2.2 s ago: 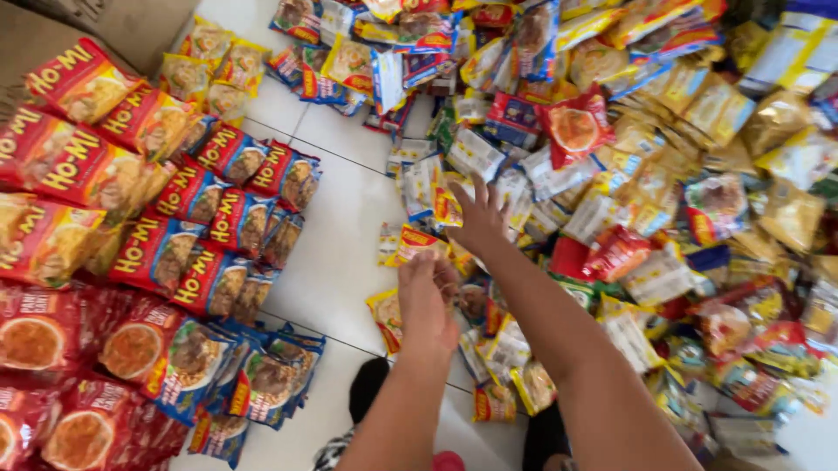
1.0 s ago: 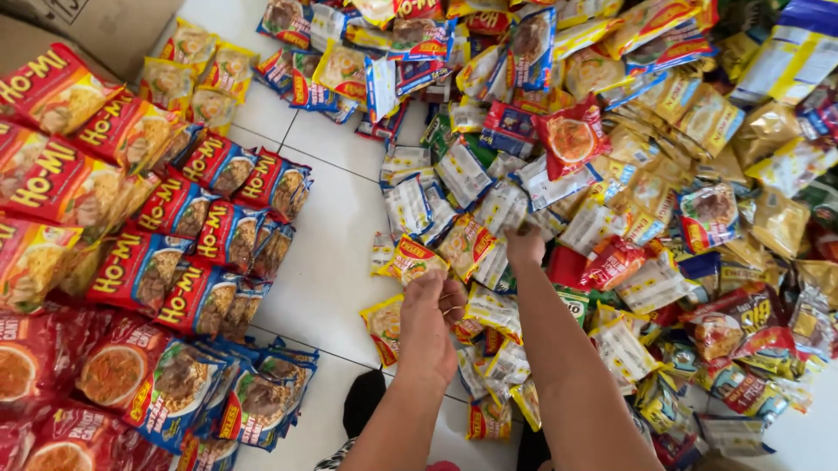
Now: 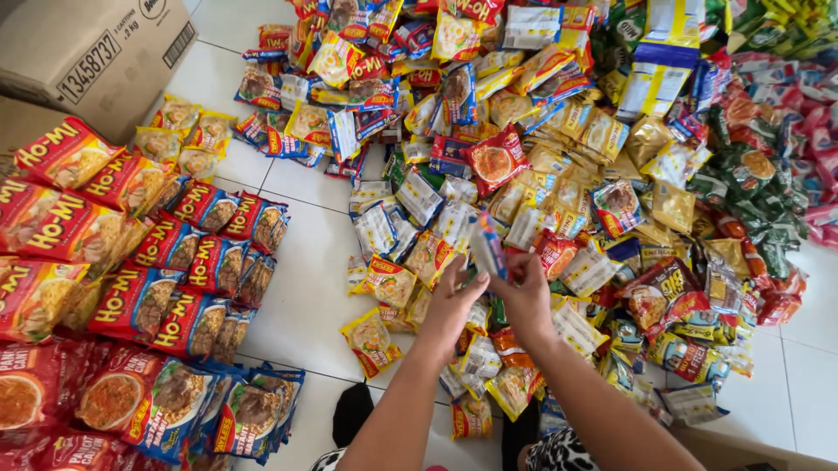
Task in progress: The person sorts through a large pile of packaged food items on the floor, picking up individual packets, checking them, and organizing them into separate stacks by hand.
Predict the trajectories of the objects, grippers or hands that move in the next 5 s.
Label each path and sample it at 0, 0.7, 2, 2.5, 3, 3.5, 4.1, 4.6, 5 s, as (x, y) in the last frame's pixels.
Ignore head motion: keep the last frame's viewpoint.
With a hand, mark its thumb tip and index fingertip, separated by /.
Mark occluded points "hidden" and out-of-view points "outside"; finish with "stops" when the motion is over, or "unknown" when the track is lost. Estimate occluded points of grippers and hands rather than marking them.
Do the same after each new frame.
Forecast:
blue Payless instant mami packet: (488, 247) (484, 262) (411, 179) (425, 208) (472, 228) (454, 229) (344, 281) outside outside
blue Payless instant mami packet: (454, 224) (454, 224) hidden (492, 267) (471, 277) (466, 267) (465, 269) (409, 290) (260, 412)
left hand: (482, 277)/(469, 259) (481, 292)/(477, 267) (437, 246)/(428, 231) (438, 253)/(418, 230) (446, 254)/(436, 240) (449, 259)/(426, 237) (381, 263)/(367, 236) (303, 346)/(300, 318) outside
right hand: (489, 276)/(509, 266) (522, 274)/(519, 253) (448, 283)/(451, 276) (494, 272)/(497, 263) (477, 290)/(496, 265) (504, 273)/(525, 243) (491, 293)/(498, 281) (436, 307)/(435, 300) (286, 409)/(271, 399)

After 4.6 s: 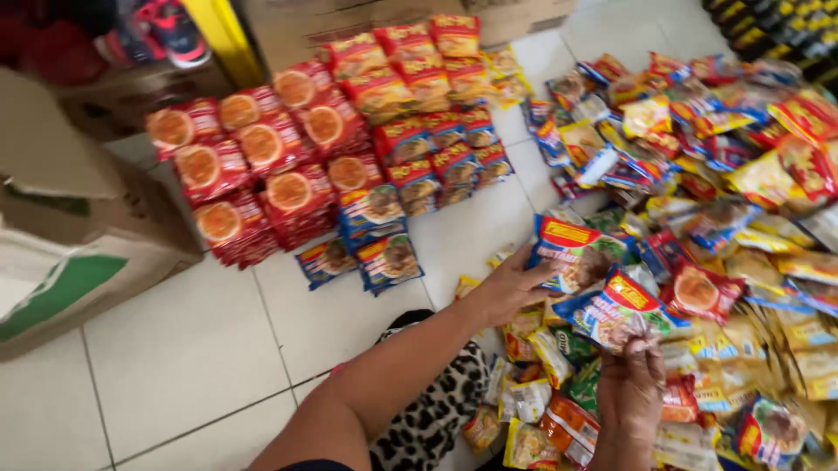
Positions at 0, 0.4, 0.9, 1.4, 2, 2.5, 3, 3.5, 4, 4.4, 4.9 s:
blue Payless instant mami packet: (576, 255) (390, 245) (303, 272) (287, 268) hidden hidden hidden hidden hidden hidden hidden
blue Payless instant mami packet: (619, 311) (460, 271) (344, 296) (309, 282) (305, 250) (310, 256) (321, 260) stops
blue Payless instant mami packet: (540, 257) (540, 257) (540, 257) (540, 257) (540, 257) (540, 257) (540, 257) (540, 257) (540, 257) (529, 280) (532, 304)
left hand: (552, 264)/(556, 249) (384, 266)/(379, 242) (294, 293)/(301, 286) (295, 293)/(290, 282) (297, 263)/(288, 267) (290, 267)/(292, 265) (295, 283)/(304, 293) (517, 281)/(515, 289) (563, 321)/(563, 327) (559, 308)/(559, 314) (544, 285)/(544, 284)
right hand: (635, 340)/(642, 335) (490, 284)/(487, 269) (365, 294)/(363, 288) (333, 283)/(334, 277) (321, 284)/(317, 258) (319, 293)/(321, 268) (331, 281)/(325, 273) (531, 312)/(528, 306) (561, 344)/(562, 343) (537, 291)/(538, 266) (535, 312)/(533, 294)

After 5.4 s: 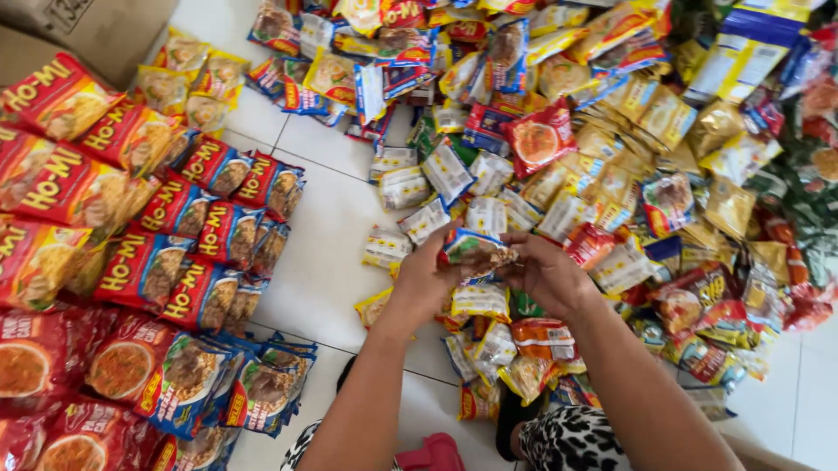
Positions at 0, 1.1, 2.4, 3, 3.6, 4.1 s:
blue Payless instant mami packet: (474, 250) (506, 243) (435, 208) (441, 208) (431, 207) (418, 250)
blue Payless instant mami packet: (426, 220) (426, 220) hidden (458, 265) (477, 254) (560, 281)
left hand: (465, 279)/(456, 225) (480, 254)/(475, 237) (423, 216)/(413, 204) (430, 216)/(418, 201) (428, 231)/(410, 200) (399, 311)/(390, 273)
right hand: (516, 243)/(503, 239) (529, 261)/(517, 234) (471, 275)/(462, 260) (452, 267)/(471, 244) (488, 268)/(490, 237) (567, 312)/(568, 284)

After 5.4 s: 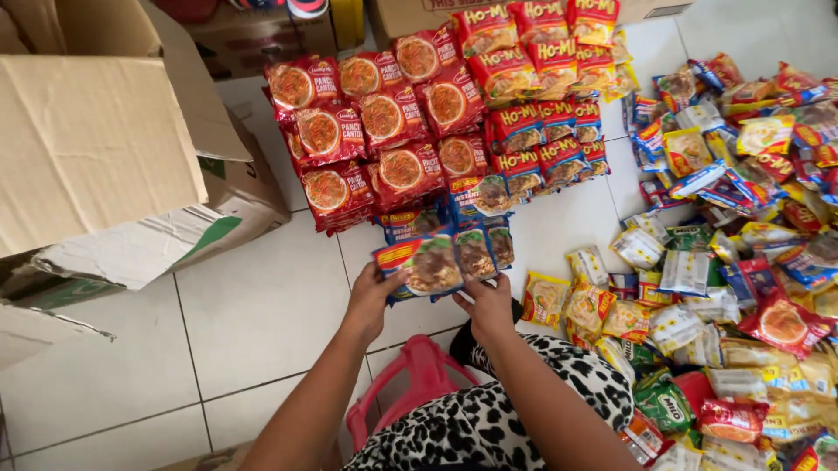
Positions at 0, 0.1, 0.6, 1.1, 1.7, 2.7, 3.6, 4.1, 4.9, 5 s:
blue Payless instant mami packet: (419, 266) (396, 267) (388, 272) (400, 270) hidden hidden hidden hidden hidden hidden
blue Payless instant mami packet: (474, 255) (461, 255) (444, 265) (450, 246) (418, 264) (393, 240) stops
blue Payless instant mami packet: (685, 272) (685, 272) (685, 272) (685, 272) (685, 272) (685, 272) (685, 272) (678, 325) (765, 403) (774, 419)
left hand: (405, 272)/(396, 257) (387, 278)/(379, 267) (384, 280)/(374, 273) (396, 274)/(379, 266) (405, 274)/(402, 267) (405, 271)/(404, 277) (718, 352)/(714, 357) (703, 345)/(698, 346) (787, 399)/(790, 381) (794, 415)/(804, 396)
right hand: (469, 275)/(484, 267) (465, 274)/(481, 267) (455, 279)/(478, 265) (456, 261)/(479, 254) (442, 283)/(460, 258) (444, 242)/(447, 232) (688, 357)/(689, 358) (688, 341)/(689, 346) (780, 465)/outside outside/(815, 464)

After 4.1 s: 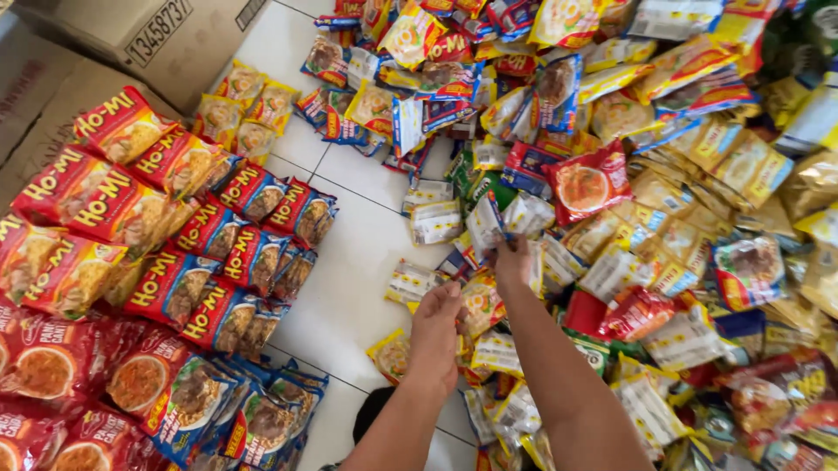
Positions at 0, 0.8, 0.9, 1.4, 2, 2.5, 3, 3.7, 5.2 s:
blue Payless instant mami packet: (486, 225) (531, 298) (543, 315) (511, 287) (475, 259) (478, 261) (486, 263) (487, 263) (569, 332)
blue Payless instant mami packet: (560, 262) (560, 262) (560, 262) (560, 262) (570, 269) (533, 295) (540, 298) (518, 321) (589, 405)
left hand: (456, 290)/(461, 288) (516, 310)/(512, 276) (530, 325)/(529, 284) (519, 305)/(513, 279) (501, 280)/(480, 254) (501, 286)/(482, 256) (497, 288)/(488, 268) (494, 290)/(476, 260) (583, 395)/(575, 326)
right hand: (498, 236)/(504, 236) (577, 371)/(598, 355) (601, 354)/(604, 327) (575, 301)/(546, 284) (585, 286)/(601, 266) (525, 333)/(531, 326) (553, 316)/(562, 299) (535, 317)/(544, 304) (575, 347)/(617, 330)

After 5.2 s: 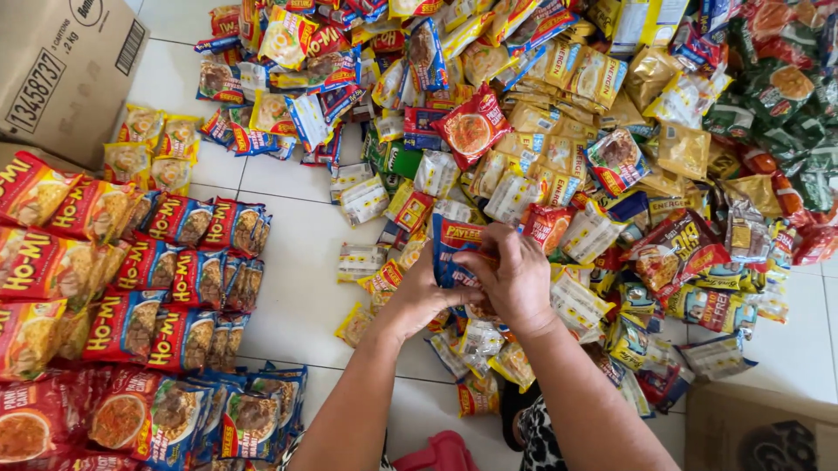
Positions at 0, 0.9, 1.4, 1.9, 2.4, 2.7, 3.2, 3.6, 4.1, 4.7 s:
blue Payless instant mami packet: (466, 251) (380, 254) (203, 395) outside outside outside outside outside outside outside
blue Payless instant mami packet: (487, 304) (427, 318) (289, 449) outside outside outside outside outside outside outside
left hand: (479, 296)/(463, 243) (390, 295)/(367, 238) (223, 444)/(200, 378) outside outside outside outside outside outside outside
right hand: (460, 258)/(486, 232) (461, 288)/(461, 244) (313, 403)/(309, 354) outside outside outside outside/(245, 455) outside/(244, 468) outside outside

